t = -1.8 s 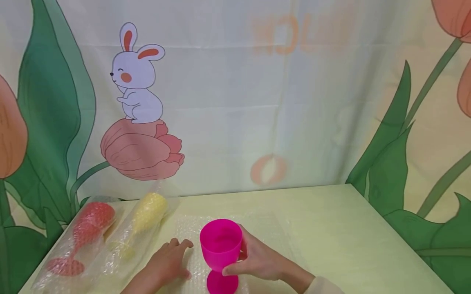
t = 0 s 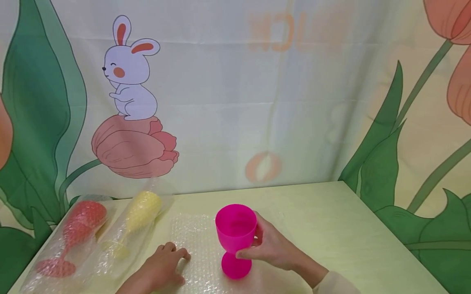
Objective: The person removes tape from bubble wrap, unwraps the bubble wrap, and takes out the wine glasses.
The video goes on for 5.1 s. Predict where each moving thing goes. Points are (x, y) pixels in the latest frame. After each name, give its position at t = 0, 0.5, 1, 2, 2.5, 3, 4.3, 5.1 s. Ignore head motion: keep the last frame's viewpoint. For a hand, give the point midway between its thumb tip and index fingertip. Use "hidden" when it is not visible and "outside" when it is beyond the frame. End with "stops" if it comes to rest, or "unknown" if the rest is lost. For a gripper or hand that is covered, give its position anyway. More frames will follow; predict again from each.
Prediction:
magenta plastic wine glass: (236, 239) (247, 228) (258, 219) (280, 205) (284, 196) (301, 189) (341, 179) (344, 180)
right hand: (230, 224) (239, 215) (249, 207) (267, 194) (273, 188) (288, 183) (322, 172) (325, 172)

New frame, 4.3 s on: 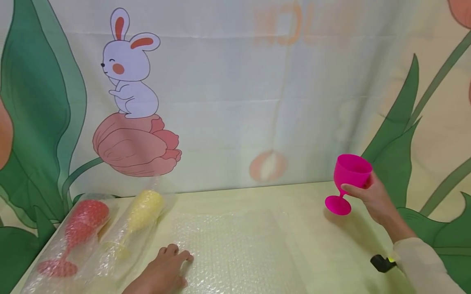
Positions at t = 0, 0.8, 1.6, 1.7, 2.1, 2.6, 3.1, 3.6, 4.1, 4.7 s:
right hand: (329, 172) (332, 172) (327, 173) (327, 173) (327, 173) (327, 173) (324, 174) (325, 186) (323, 195) (303, 200)

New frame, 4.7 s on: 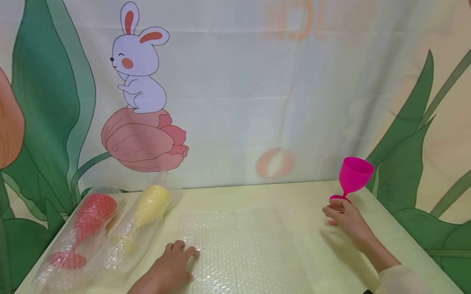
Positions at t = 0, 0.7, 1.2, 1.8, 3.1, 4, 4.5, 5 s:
yellow wine glass in bubble wrap: (141, 220) (141, 220) (141, 220) (141, 220) (141, 220) (141, 220) (141, 220) (151, 210)
left hand: (196, 253) (196, 253) (196, 253) (196, 252) (194, 247) (189, 218) (160, 206) (152, 200)
right hand: (310, 198) (282, 201) (265, 218) (262, 235) (261, 247) stops

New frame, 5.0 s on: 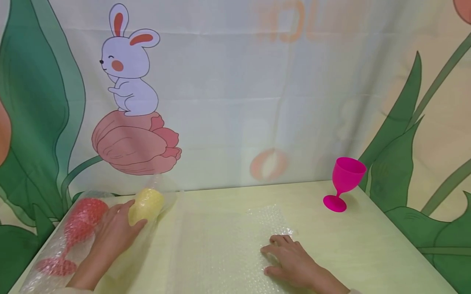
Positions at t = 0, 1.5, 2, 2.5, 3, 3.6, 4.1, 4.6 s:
yellow wine glass in bubble wrap: (141, 215) (142, 216) (143, 216) (145, 212) (143, 213) (136, 215) (132, 219) (137, 224)

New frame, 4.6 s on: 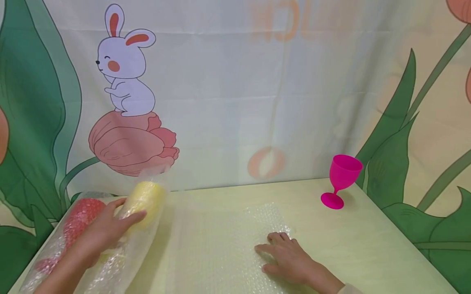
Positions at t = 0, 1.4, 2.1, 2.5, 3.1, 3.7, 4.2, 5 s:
yellow wine glass in bubble wrap: (135, 222) (177, 220) (181, 233) (185, 238) (196, 243) (212, 242) (216, 242) (218, 240)
left hand: (142, 198) (181, 196) (179, 208) (183, 212) (192, 217) (205, 217) (208, 219) (209, 217)

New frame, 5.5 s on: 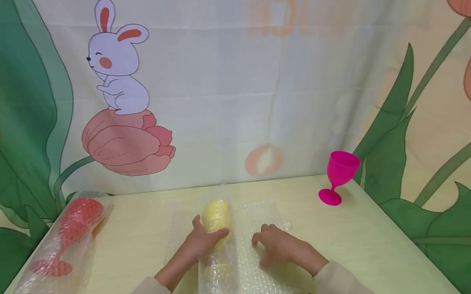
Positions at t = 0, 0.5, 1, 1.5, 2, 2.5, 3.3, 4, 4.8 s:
left hand: (210, 213) (213, 213) (214, 214) (215, 215) (212, 211) (214, 211) (215, 212) (217, 212) (219, 210)
right hand: (251, 244) (239, 228) (228, 213) (226, 214) (228, 214) (230, 215) (234, 215) stops

